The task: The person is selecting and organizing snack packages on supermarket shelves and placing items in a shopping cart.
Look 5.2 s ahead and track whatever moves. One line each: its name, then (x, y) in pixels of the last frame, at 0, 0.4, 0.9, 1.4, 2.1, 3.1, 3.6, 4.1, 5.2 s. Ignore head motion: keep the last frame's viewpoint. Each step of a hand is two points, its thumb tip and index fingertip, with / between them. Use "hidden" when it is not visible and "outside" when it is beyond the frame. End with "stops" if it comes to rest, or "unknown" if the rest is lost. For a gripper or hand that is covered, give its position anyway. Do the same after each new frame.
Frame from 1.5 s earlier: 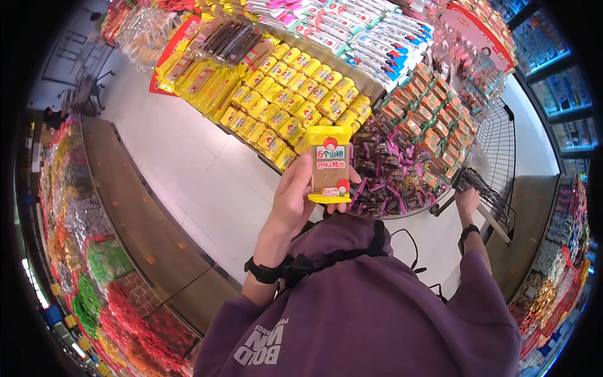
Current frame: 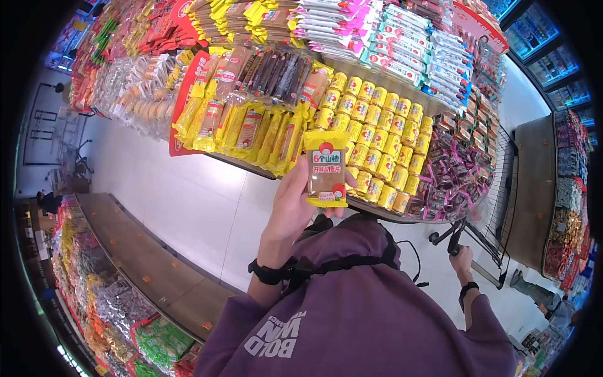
yellow hawthorn snack packet: (326, 169) (311, 167) (301, 190) (366, 274) (382, 347) outside outside outside outside
black wire shopping cart: (484, 231) (475, 229) (466, 242) (465, 252) (453, 272) (424, 325) (434, 336) (439, 342) (448, 342)
left hand: (293, 154)/(339, 153) (276, 153)/(323, 152) (271, 174)/(315, 177) (344, 265)/(377, 264) (371, 349)/(392, 339) outside outside outside outside
right hand: (454, 253)/(453, 252) (434, 261)/(434, 259) (422, 261)/(425, 259) (418, 280)/(421, 278) (405, 304)/(413, 301) (393, 339)/(400, 336) (392, 353)/(397, 349) (399, 363)/(403, 357) outside/(426, 376)

